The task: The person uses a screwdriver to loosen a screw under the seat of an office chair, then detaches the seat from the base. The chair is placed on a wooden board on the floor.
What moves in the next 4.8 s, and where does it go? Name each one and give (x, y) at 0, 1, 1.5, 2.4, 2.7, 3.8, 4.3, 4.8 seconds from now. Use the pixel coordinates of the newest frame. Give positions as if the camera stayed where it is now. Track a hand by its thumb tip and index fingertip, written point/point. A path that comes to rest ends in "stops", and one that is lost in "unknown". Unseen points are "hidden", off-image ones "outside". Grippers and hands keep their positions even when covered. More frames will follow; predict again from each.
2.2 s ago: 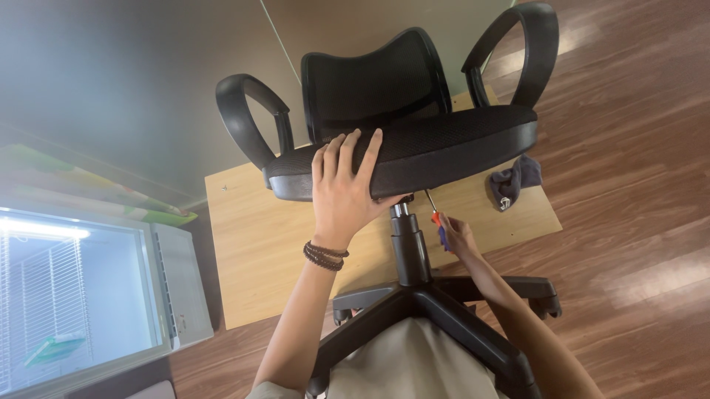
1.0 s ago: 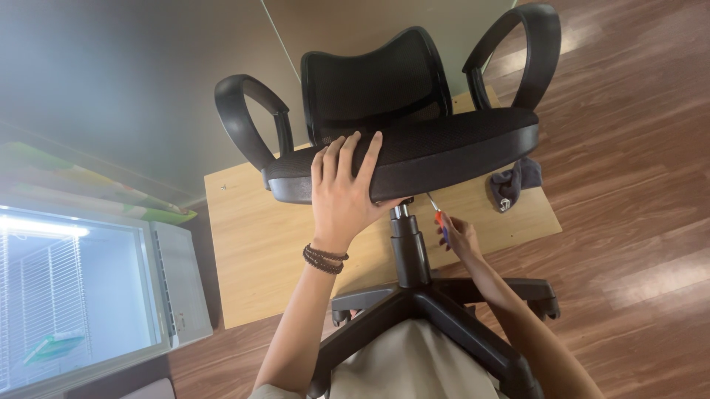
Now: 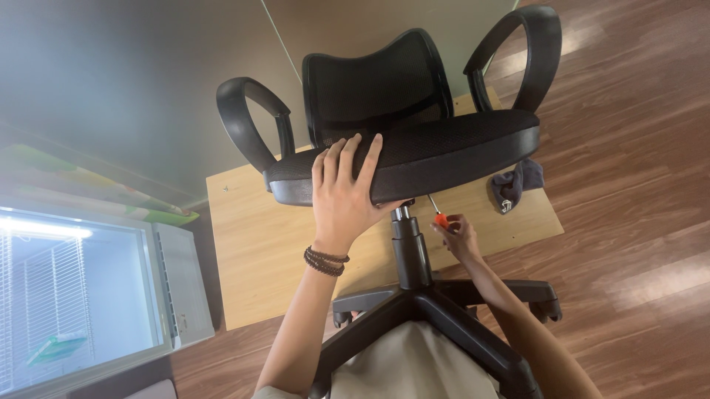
black office chair: (403, 170) (402, 171) (403, 171) (404, 173) (406, 174) (360, 173) (322, 164) (374, 176)
orange and blue screwdriver: (440, 219) (444, 219) (441, 220) (441, 224) (442, 225) (509, 154) (380, 166) (474, 222)
left hand: (406, 198)/(377, 136) (404, 199)/(377, 138) (404, 200)/(378, 139) (406, 202)/(379, 141) (410, 203)/(381, 142) (409, 186)/(367, 121) (366, 155)/(310, 105) (325, 183)/(298, 145)
right hand: (432, 225)/(446, 221) (438, 223)/(447, 225) (437, 220)/(439, 226) (436, 224)/(442, 225) (438, 223)/(438, 229) (483, 164)/(493, 169) (361, 169)/(358, 130) (458, 238)/(458, 192)

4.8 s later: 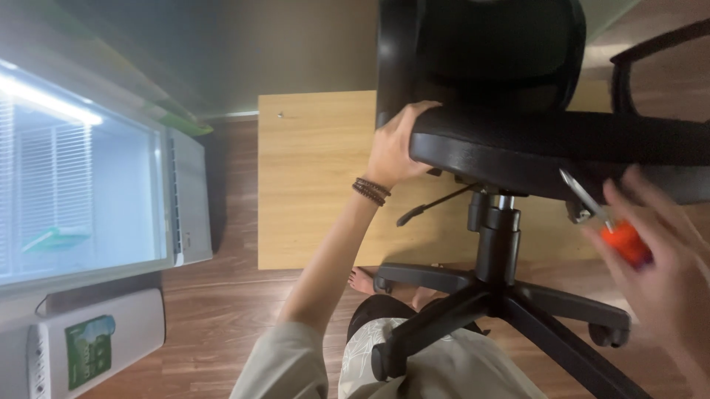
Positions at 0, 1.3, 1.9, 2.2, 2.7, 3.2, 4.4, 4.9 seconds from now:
black office chair: (521, 161) (518, 155) (527, 160) (527, 159) (550, 151) (544, 156) (486, 190) (506, 174)
orange and blue screwdriver: (619, 235) (500, 204) (500, 201) (523, 226) (568, 274) (539, 334) (585, 335) (638, 295)
left hand: (449, 153)/(436, 102) (510, 156)/(490, 103) (501, 164)/(503, 107) (516, 164)/(521, 108) (516, 165)/(511, 115) (502, 171)/(510, 119) (462, 163)/(428, 126) (468, 135)/(423, 106)
right hand: (588, 245)/(608, 201) (480, 210)/(523, 179) (487, 202)/(507, 187) (491, 183)/(503, 169) (549, 266)/(545, 260) (497, 308)/(538, 296) (567, 297)/(592, 294) (614, 259)/(662, 253)

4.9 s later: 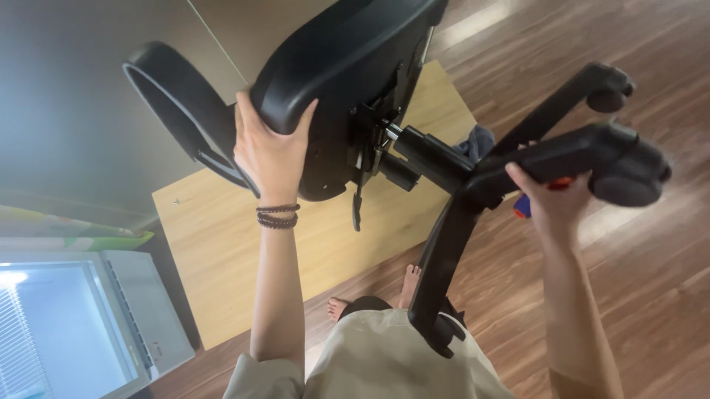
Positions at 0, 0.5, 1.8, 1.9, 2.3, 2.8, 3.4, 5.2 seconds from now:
black office chair: (372, 122) (386, 92) (358, 108) (356, 108) (353, 117) (360, 98) (363, 98) hidden
orange and blue screwdriver: (551, 188) (579, 122) (567, 114) (560, 121) (542, 147) (561, 107) (560, 104) hidden
left hand: (315, 99)/(258, 89) (327, 127)/(267, 119) (337, 142)/(248, 128) (328, 145)/(253, 129) (304, 158)/(251, 133) (293, 142)/(236, 126) (307, 134)/(253, 116) (243, 204)/(227, 192)
right hand: (515, 162)/(559, 138) (535, 108)/(554, 94) (531, 104)/(573, 82) (527, 112)/(566, 90) (502, 137)/(523, 117) (514, 98)/(540, 76) (516, 97)/(540, 77) unknown

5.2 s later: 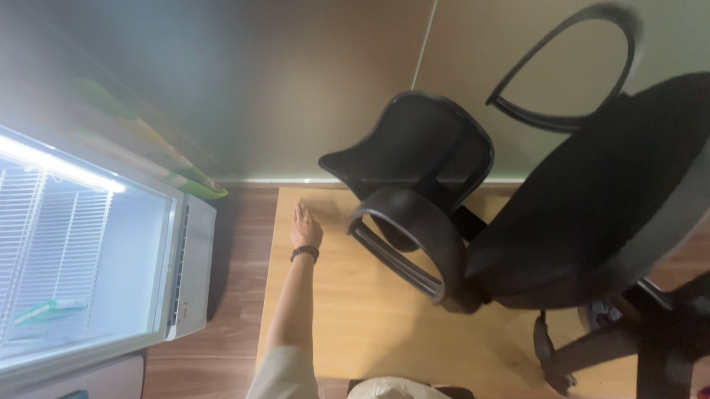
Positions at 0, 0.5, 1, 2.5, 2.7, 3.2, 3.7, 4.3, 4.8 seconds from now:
black office chair: hidden hidden (561, 232) (563, 211) (563, 211) (563, 211) (563, 211) (563, 211) (486, 192)
orange and blue screwdriver: hidden hidden outside (600, 330) (576, 326) (556, 318) (557, 332) (583, 328) (524, 304)
small metal screw: hidden (295, 203) (313, 208) hidden hidden hidden (520, 322) hidden hidden
left hand: (313, 221)/(306, 204) (305, 204)/(306, 204) (315, 213)/(315, 208) (338, 243)/(338, 239) (366, 286)/(365, 284) (463, 337)/(464, 333) (518, 317)/(511, 314) (426, 283)/(418, 293) outside

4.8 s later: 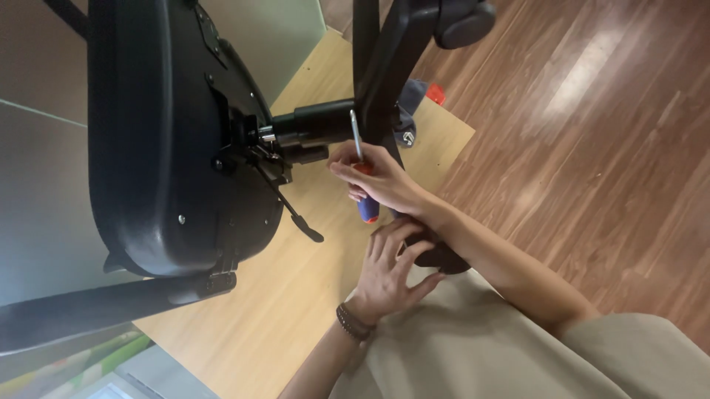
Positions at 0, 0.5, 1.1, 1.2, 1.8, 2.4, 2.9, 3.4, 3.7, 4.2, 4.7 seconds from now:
black office chair: (227, 139) (267, 118) (233, 145) (221, 140) outside stops
orange and blue screwdriver: (363, 172) (386, 155) (391, 165) (383, 174) (489, 180) (534, 134) outside outside outside outside (489, 65)
small metal screw: hidden hidden hidden hidden outside outside outside outside outside outside (527, 13)
left hand: (441, 271)/(430, 240) (458, 257)/(452, 226) (436, 260)/(429, 235) (416, 254)/(414, 232) (496, 224)/(480, 188) (547, 138)/(545, 143) (588, 1)/(582, 3) outside outside outside (504, 60)/(500, 64)
right hand: (336, 167)/(333, 172) (355, 153)/(353, 156) (360, 163)/(356, 166) (354, 181)/(346, 184) (482, 183)/(463, 161) (624, 117)/(596, 121) (659, 9)/(644, 7) outside outside (497, 65)/(497, 56) outside/(533, 8)

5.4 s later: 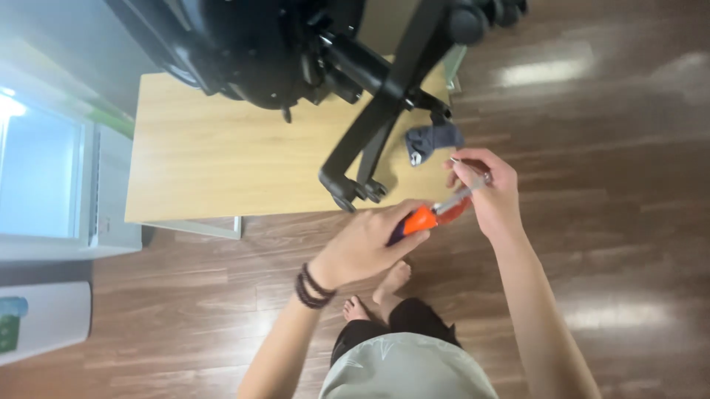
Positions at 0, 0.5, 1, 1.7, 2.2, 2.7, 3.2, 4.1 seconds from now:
orange and blue screwdriver: (423, 218) (331, 196) (339, 197) (357, 194) (367, 181) (365, 183) (364, 186) (367, 188)
small metal screw: (455, 161) (396, 167) (390, 149) (383, 127) (381, 130) (379, 133) stops
left hand: (423, 231)/(423, 203) (341, 201)/(330, 196) (344, 199)/(346, 206) (362, 198)/(362, 203) (373, 184)/(371, 191) (371, 186)/(371, 191) (371, 190)/(371, 195) (373, 192)/(373, 196)
right hand: (456, 167)/(453, 157) (404, 170)/(398, 164) (423, 186)/(421, 184) (394, 138)/(394, 134) (396, 139)/(396, 135) (387, 135)/(387, 131) (389, 140)/(391, 136) (389, 142)/(394, 150)

